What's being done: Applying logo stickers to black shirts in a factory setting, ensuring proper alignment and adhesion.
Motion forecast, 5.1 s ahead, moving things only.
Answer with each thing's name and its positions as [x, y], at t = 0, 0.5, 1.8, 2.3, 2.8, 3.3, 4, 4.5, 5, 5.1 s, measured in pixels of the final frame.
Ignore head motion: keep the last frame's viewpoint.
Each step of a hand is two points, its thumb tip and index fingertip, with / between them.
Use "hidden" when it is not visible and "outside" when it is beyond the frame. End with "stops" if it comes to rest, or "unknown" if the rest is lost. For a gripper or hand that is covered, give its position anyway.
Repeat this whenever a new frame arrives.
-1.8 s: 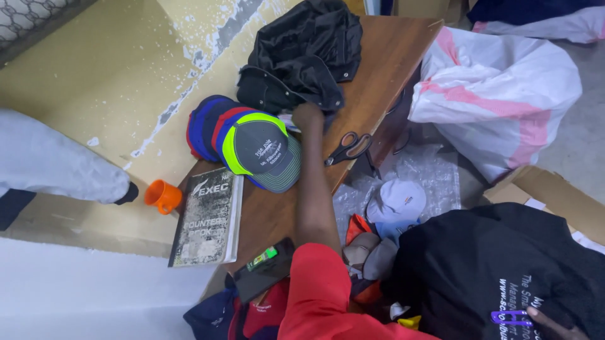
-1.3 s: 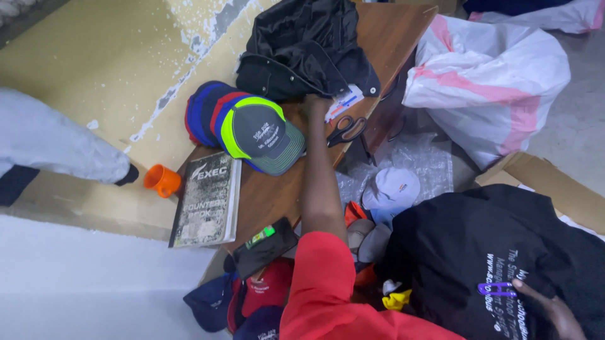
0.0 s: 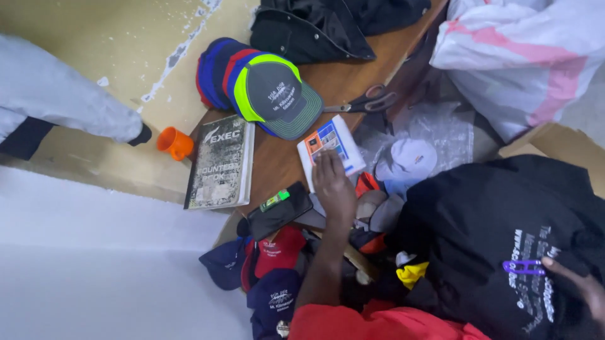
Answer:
black shirt with white lettering: [501, 236] [527, 261] [509, 266] [509, 263] [514, 262] [519, 263] [520, 263] [520, 264] [514, 262] [522, 263]
purple thread snips: [523, 267] [523, 267] [455, 274] [456, 273] [457, 271] [460, 274] stops
small white, blue and orange booklet: [331, 151] [319, 147] stops
left hand: [342, 175]/[334, 150] [450, 269]/[457, 281] [492, 293]/[502, 278] [500, 294]/[507, 279] [504, 293]/[509, 277] [507, 290]/[513, 278] stops
right hand: [543, 265]/[541, 266] [537, 309]/[538, 304] [509, 333]/[500, 324] [503, 337]/[492, 320] [504, 336]/[491, 316] [509, 333]/[499, 313] [508, 330]/[499, 312] [502, 330]/[504, 308] stops

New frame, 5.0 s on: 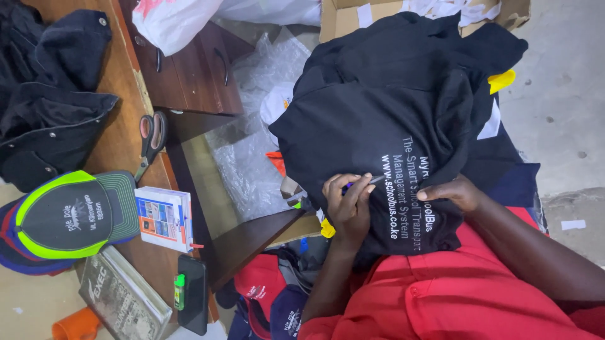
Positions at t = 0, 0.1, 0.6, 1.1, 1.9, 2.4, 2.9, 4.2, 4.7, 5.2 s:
purple thread snips: [357, 185] [359, 183] [363, 186] [365, 186] [365, 183] [364, 184] [362, 183] [372, 196] stops
left hand: [371, 185]/[369, 174] [370, 184]/[369, 175] [378, 190]/[373, 172] [379, 188]/[375, 171] [378, 185]/[376, 168] [377, 184]/[377, 170] [379, 185]/[379, 172] [375, 204]/[371, 190] [373, 197]/[371, 187] [374, 197]/[371, 187]
right hand: [423, 191]/[415, 172] [420, 192]/[411, 173] [415, 178]/[414, 157] [423, 181]/[415, 167] [426, 185]/[417, 173] [433, 189]/[426, 183] [432, 187]/[426, 187] [437, 187]/[424, 184] [441, 185]/[428, 177] [437, 183]/[424, 183]

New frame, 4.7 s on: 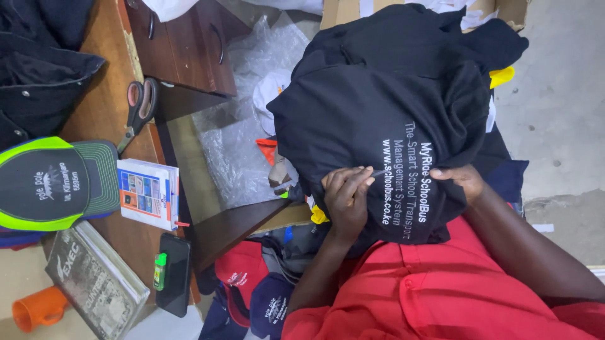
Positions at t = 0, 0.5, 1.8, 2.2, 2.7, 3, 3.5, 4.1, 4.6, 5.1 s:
purple thread snips: [372, 175] [373, 173] [378, 201] [380, 201] [382, 199] [381, 197] [374, 204] [398, 204] stops
left hand: [372, 176]/[371, 166] [374, 176]/[372, 166] [380, 205]/[373, 190] [381, 204]/[376, 191] [384, 204]/[380, 190] [379, 200]/[376, 189] [379, 206]/[374, 191] [400, 212]/[397, 196] stops
right hand: [434, 175]/[422, 167] [431, 173]/[418, 172] [425, 195]/[417, 186] [423, 191]/[415, 179] [424, 191]/[416, 179] [418, 197]/[410, 181] [421, 191]/[415, 172] [423, 188]/[420, 172] stops

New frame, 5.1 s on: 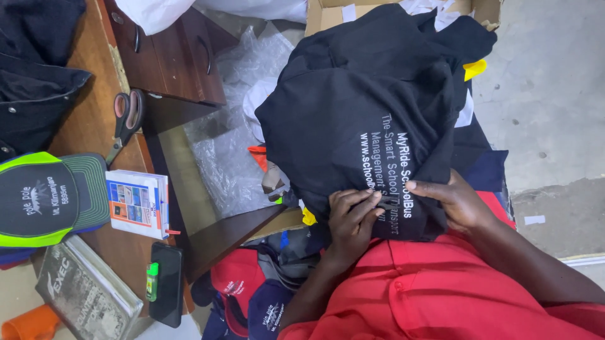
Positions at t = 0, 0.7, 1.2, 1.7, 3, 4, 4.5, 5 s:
purple thread snips: [382, 202] [384, 199] [363, 191] [353, 187] [372, 148] [377, 169] [385, 186] [395, 189]
left hand: [382, 209]/[379, 194] [383, 204]/[379, 192] [370, 197]/[364, 179] [376, 194]/[376, 173] [373, 150]/[373, 139] [386, 170]/[380, 155] [388, 192]/[384, 177] [394, 194]/[393, 182]
right hand: [402, 183]/[400, 172] [400, 187]/[402, 177] [409, 184]/[404, 176] [393, 138]/[400, 120] [403, 146]/[402, 134] [415, 179]/[411, 150] [417, 151]/[411, 145] [413, 149]/[414, 151]

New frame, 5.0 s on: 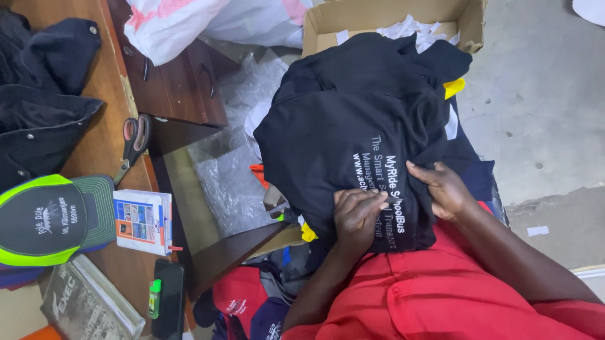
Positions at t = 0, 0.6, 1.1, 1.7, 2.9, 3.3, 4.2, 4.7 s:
purple thread snips: [387, 199] [380, 192] [390, 214] [384, 215] [385, 213] [381, 209] [368, 228] [376, 230]
left hand: [386, 204]/[385, 193] [379, 195]/[377, 186] [391, 217]/[387, 200] [386, 223]/[382, 206] [383, 216]/[380, 203] [380, 211]/[377, 201] [372, 237]/[362, 229] [379, 238]/[370, 229]
right hand: [404, 161]/[406, 163] [401, 177]/[396, 171] [404, 184]/[401, 173] [396, 181]/[397, 181] [406, 191]/[412, 193] [401, 196]/[396, 191] [392, 173]/[384, 156] [408, 185]/[395, 170]

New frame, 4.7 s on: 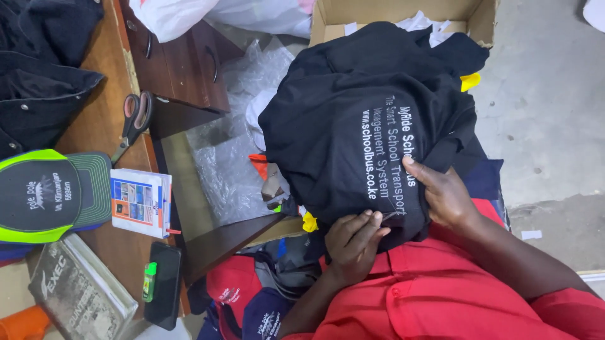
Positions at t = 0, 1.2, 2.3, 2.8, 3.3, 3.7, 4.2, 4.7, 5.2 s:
purple thread snips: [385, 218] [380, 215] [309, 202] [356, 208] stops
left hand: [387, 226]/[379, 217] [379, 220]/[373, 213] [317, 184]/[310, 162] [363, 213]/[360, 191] [360, 211]/[362, 190] [361, 214]/[363, 193] stops
right hand: [417, 177]/[405, 161] [406, 178]/[396, 166] [410, 214]/[399, 195] [408, 217]/[394, 191] [410, 220]/[394, 192] stops

